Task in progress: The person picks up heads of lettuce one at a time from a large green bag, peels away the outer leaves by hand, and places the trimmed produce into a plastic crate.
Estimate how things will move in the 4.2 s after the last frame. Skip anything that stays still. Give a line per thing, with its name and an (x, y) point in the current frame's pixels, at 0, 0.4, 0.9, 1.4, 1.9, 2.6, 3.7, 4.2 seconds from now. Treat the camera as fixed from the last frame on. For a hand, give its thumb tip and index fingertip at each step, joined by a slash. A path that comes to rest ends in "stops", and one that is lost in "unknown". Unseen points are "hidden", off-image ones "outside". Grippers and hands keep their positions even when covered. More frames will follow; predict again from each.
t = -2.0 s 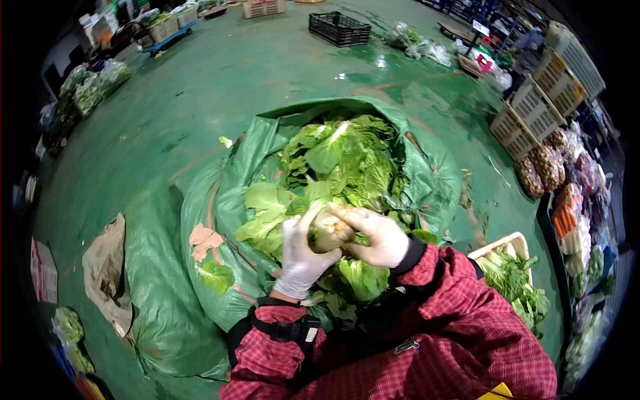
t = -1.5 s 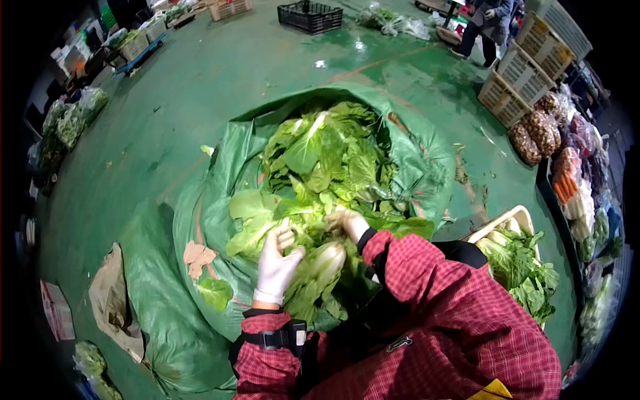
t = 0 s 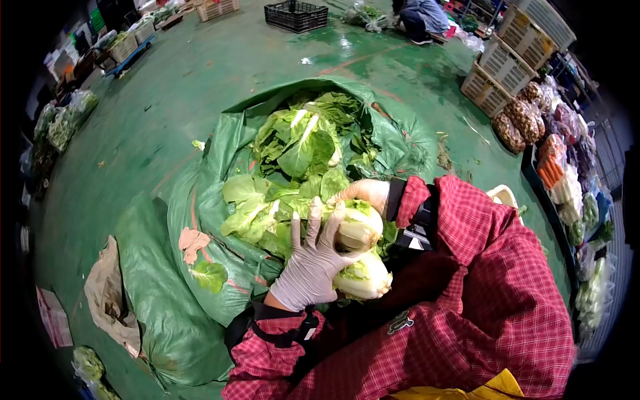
large lettuce head with white base: (362, 275) (350, 286) (339, 290) (347, 267) (355, 265) (361, 292) (363, 273) (432, 304)
pale green lettuce head: (355, 225) (334, 230) (331, 239) (346, 239) (345, 229) (344, 244) (360, 227) (439, 221)
knife with wooden handle: (380, 110) (380, 110) (380, 110) (387, 117) (395, 100) (335, 263) (400, 143) (400, 143)
left hand: (340, 285)/(363, 247) (354, 285)/(350, 239) (318, 277)/(327, 246) (343, 252)/(339, 231) (338, 258)/(339, 232) (352, 299)/(361, 262) (332, 270)/(329, 221) (398, 301)/(377, 235)
right hand: (331, 197)/(325, 205) (354, 174)/(343, 156) (361, 270)/(333, 238) (395, 129)/(393, 129) (414, 124)/(416, 118) (396, 231)/(393, 223) (382, 260)/(350, 214) (444, 253)/(437, 206)

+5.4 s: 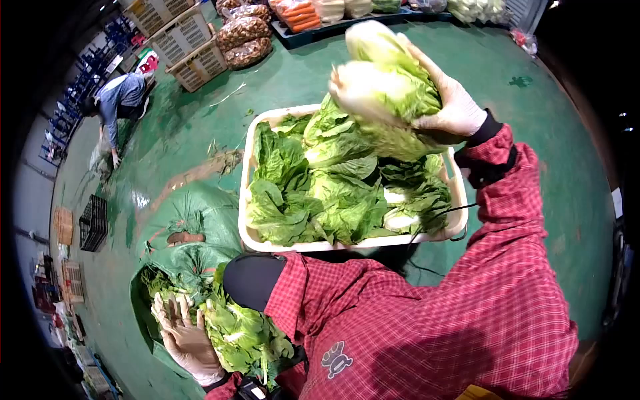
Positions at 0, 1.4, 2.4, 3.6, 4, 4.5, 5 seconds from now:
leafy green lettuce head: hidden (171, 321) (169, 339) (187, 381) (184, 381) (188, 384) (194, 392)
left hand: (156, 331)/(156, 297) (188, 384)/(183, 382) (190, 388)/(173, 385) (195, 376)/(173, 380) (193, 374)/(176, 394) (192, 379)/(171, 395) (190, 393)/(177, 395)
right hand: (404, 134)/(398, 46) (177, 324)/(162, 314) (165, 336)/(164, 341) (194, 379)/(171, 370) (181, 375)/(176, 373) (169, 376)/(171, 376) (174, 298)/(169, 288)

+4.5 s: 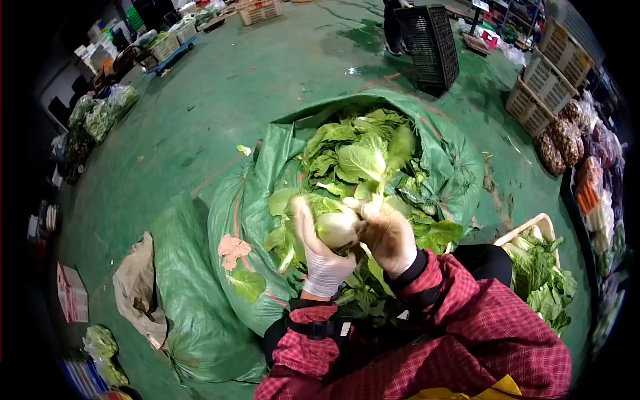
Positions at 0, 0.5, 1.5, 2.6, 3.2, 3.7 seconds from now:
leafy green lettuce head: (330, 225) (309, 229) (373, 267) (361, 268) (364, 268) (355, 265)
leafy green lettuce head: (362, 159) (362, 159) (369, 228) (341, 226) (335, 218) (324, 222)
left hand: (351, 235)/(312, 203) (324, 236)/(288, 199) (379, 276)/(379, 251) (375, 271)/(362, 250) (377, 262)/(361, 234) (367, 263)/(351, 245)
right hand: (369, 206)/(353, 202) (399, 167)/(402, 156) (389, 234)/(352, 199) (399, 226)/(379, 223) (370, 237)/(373, 213) (382, 214)/(370, 204)

